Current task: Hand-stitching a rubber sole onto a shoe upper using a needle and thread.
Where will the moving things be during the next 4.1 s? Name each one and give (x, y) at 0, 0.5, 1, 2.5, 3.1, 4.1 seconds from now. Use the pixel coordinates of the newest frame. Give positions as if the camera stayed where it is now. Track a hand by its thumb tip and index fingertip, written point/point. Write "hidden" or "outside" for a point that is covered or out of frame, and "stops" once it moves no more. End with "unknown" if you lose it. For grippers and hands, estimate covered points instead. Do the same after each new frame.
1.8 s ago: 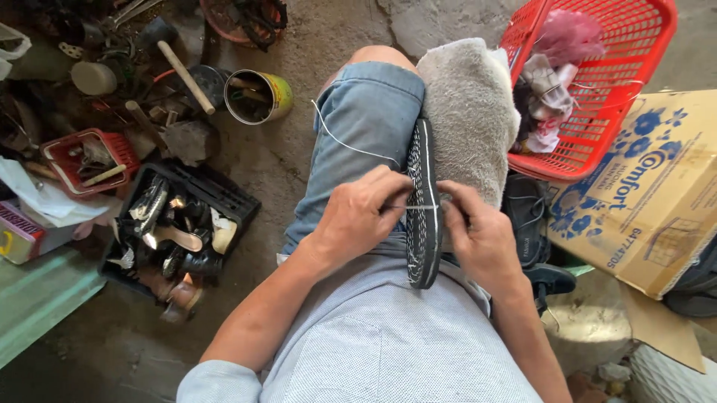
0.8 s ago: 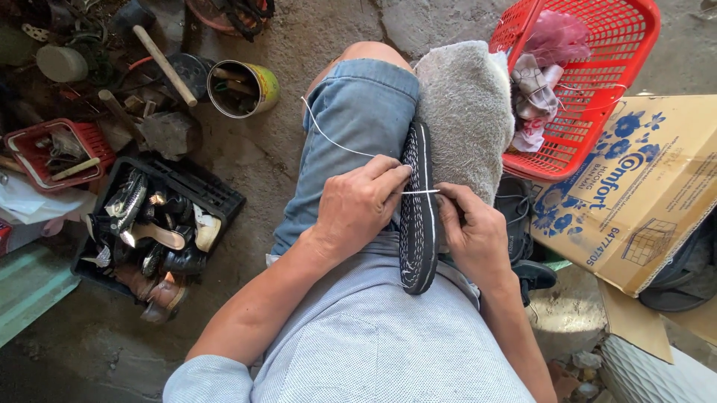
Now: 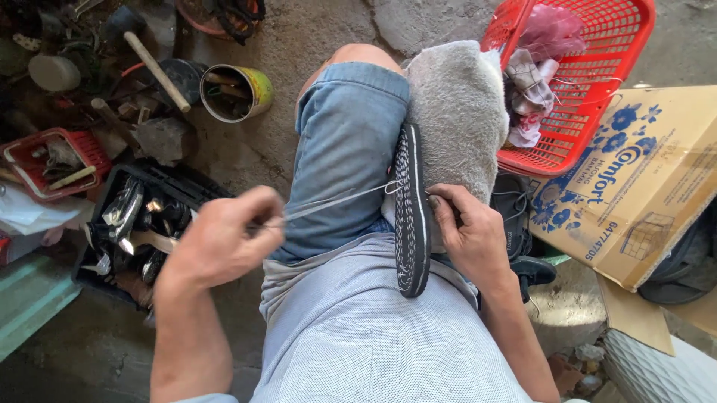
black rubber sole with white stitching: (411, 210) (406, 212) (345, 196) (404, 213) stops
short white thread: (336, 201) (322, 170) hidden (429, 201) stops
long white thread: (585, 83) hidden hidden hidden hidden (580, 181)
crumpled pale rag: (529, 90) (529, 90) (529, 90) (531, 74) (524, 74) (529, 87)
left hand: (281, 230)/(277, 226) (377, 202)/(392, 188) (317, 190)/(335, 173) (374, 154)/(373, 146) (371, 155)/(367, 148) (387, 169)/(391, 162)
right hand: (436, 197)/(429, 190) (447, 224)/(436, 215) (495, 198)/(483, 207) (532, 100)/(536, 103) (515, 88)/(514, 79) (629, 214)/(644, 206)

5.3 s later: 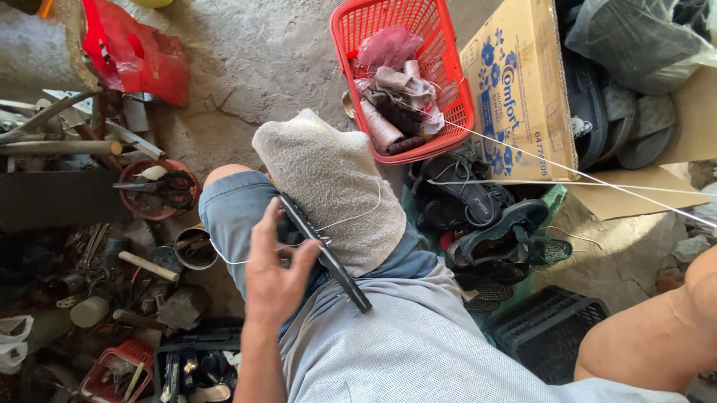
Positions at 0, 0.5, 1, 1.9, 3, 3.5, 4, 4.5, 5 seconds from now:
black rubber sole with white stitching: (324, 252) (337, 268) (331, 279) (301, 228) (302, 211) stops
long white thread: hidden (534, 201) (545, 235) (414, 70) (399, 19) (318, 198) (458, 168) (333, 119) (336, 148)
left hand: (314, 241)/(273, 201) (341, 265)/(306, 221) (319, 276)/(295, 229) (296, 219)/(273, 189) (289, 193)/(267, 162) (278, 263)/(289, 257) (243, 257)/(255, 244) (290, 233)/(280, 214) (269, 218)/(257, 203)

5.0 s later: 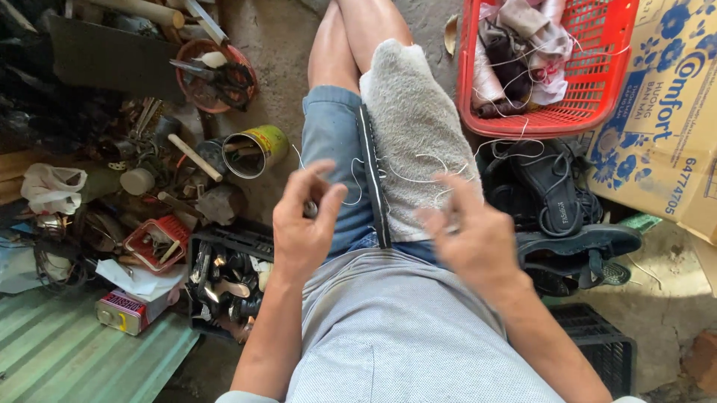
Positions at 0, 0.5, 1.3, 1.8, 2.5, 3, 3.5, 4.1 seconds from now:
black rubber sole with white stitching: (374, 177) (438, 182) (450, 182) (408, 189) (367, 191) (367, 191) (367, 191) (371, 199)
stitching awl needle: hidden hidden (408, 177) (382, 182) (333, 170) (375, 194) hidden hidden
short white thread: (353, 185) (353, 185) (353, 185) (353, 185) (353, 185) (353, 185) (381, 181) (418, 176)
long white thread: (470, 162) (475, 124) (475, 124) (475, 124) (475, 124) (428, 178) (468, 128) (487, 136)
left hand: (340, 188)/(332, 167) (351, 205)/(354, 173) (382, 200)/(404, 182) (351, 207)/(372, 185) (328, 186)/(334, 162) (364, 202)/(371, 188) (407, 187)/(405, 180) (400, 174)/(395, 169)
right hand: (416, 217)/(433, 178) (480, 205)/(476, 179) (508, 193)/(505, 178) (417, 246)/(438, 204) (388, 261)/(391, 219) (440, 196)/(424, 172) (415, 206)/(414, 162) (429, 203)/(420, 203)

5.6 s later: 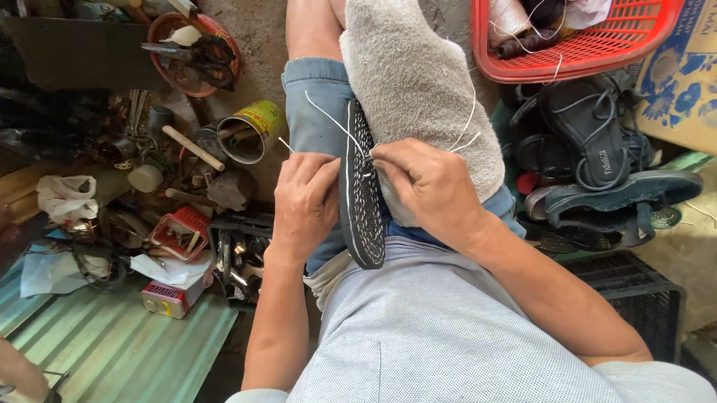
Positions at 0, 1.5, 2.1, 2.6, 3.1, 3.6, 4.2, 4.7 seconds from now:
black rubber sole with white stitching: (362, 186) (357, 187) (400, 168) (409, 152) (407, 148) (408, 148) (408, 146) (391, 163)
stitching awl needle: hidden (313, 187) (341, 187) (370, 188) (370, 148) (386, 165) (359, 185) hidden
short white thread: (287, 146) (287, 146) (287, 146) (287, 146) (283, 160) (289, 159) (366, 163) (307, 164)
long white thread: (347, 132) (385, 165) (439, 136) stops
left hand: (334, 171)/(349, 164) (330, 194)/(301, 204) (398, 198)/(356, 197) (362, 180)/(357, 170) (356, 140)/(358, 143) (365, 151)/(373, 141) (371, 192)/(372, 192) (269, 192)/(253, 163)
right hand: (384, 157)/(367, 154) (388, 176)/(378, 157) (403, 238)/(424, 159) (424, 187)/(420, 153) (424, 182)/(420, 151) (425, 179)/(420, 152) (427, 180)/(420, 155) (420, 236)/(420, 167)

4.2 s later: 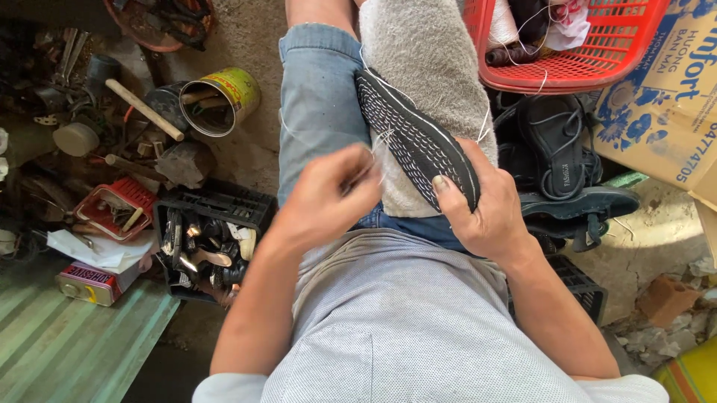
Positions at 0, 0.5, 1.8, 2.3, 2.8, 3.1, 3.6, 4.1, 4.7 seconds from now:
black rubber sole with white stitching: (417, 139) (396, 155) (425, 141) (437, 121) (436, 125) (410, 144) (365, 166) (377, 164) (376, 172)
stitching awl needle: (364, 174) hidden (396, 147) (387, 132) (405, 125) (382, 143) (336, 143) (347, 141) hidden
short white thread: (379, 151) (310, 144) (314, 140) stops
long white thread: (485, 125) (485, 125) (377, 197) (355, 62) (355, 62) (355, 62) (355, 62) (493, 144) (480, 134)
left hand: (377, 182)/(377, 183) (260, 171)/(246, 136) (390, 168)/(401, 148) (367, 173)/(377, 140) (376, 163)/(402, 134) (351, 168)/(385, 144) (325, 163)/(346, 152) (346, 161)/(356, 147) (352, 172)/(338, 169)
right hand: (439, 176)/(431, 150) (433, 232)/(426, 162) (461, 183)/(469, 199) (506, 121)/(484, 154) (504, 124)/(478, 145) (423, 192)/(435, 158) (501, 121)/(521, 102) (421, 202)/(413, 199) (405, 166)/(388, 133)

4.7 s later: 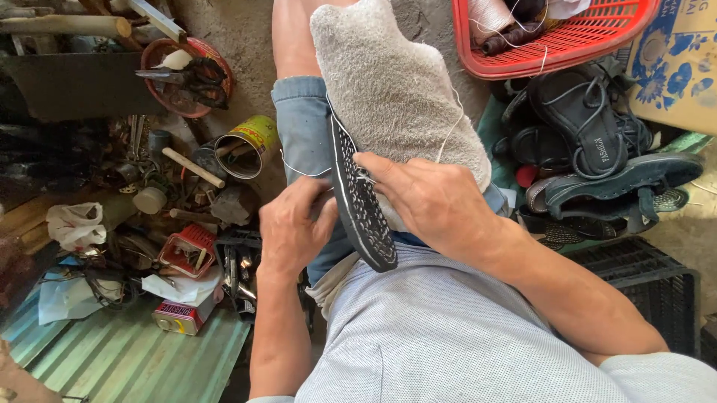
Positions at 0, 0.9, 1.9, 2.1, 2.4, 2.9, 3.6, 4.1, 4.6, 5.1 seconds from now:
black rubber sole with white stitching: (361, 190) (360, 182) (389, 163) (389, 162) (387, 163) (381, 178) (382, 168) (401, 153) (409, 133) (410, 133)
stitching awl needle: hidden hidden (355, 188) hidden hidden hidden (377, 174) (386, 162) (362, 152) (382, 147)
short white thread: (303, 174) (303, 174) (303, 177) (311, 197) (286, 185) (295, 185) stops
long white thread: (448, 137) (351, 121) (351, 121) (351, 121) (351, 121) (431, 209) (408, 215) (409, 203) (331, 93) (331, 93)
left hand: (343, 193)/(332, 192) (372, 210)/(339, 223) (366, 189)/(367, 184) (291, 217)/(294, 215) (254, 208)/(223, 186) (370, 208)/(370, 191) (380, 205)/(380, 182) (384, 196)/(390, 168) (357, 192)/(354, 160) (369, 187)/(377, 158)
right hand: (380, 181)/(358, 155) (394, 244)/(396, 179) (415, 197)/(419, 185) (413, 194)/(417, 185) (410, 196)/(414, 181) (462, 174)/(457, 176) (398, 229)/(413, 178) (431, 181)/(453, 168) (464, 126)/(460, 143) (465, 122)/(456, 140)

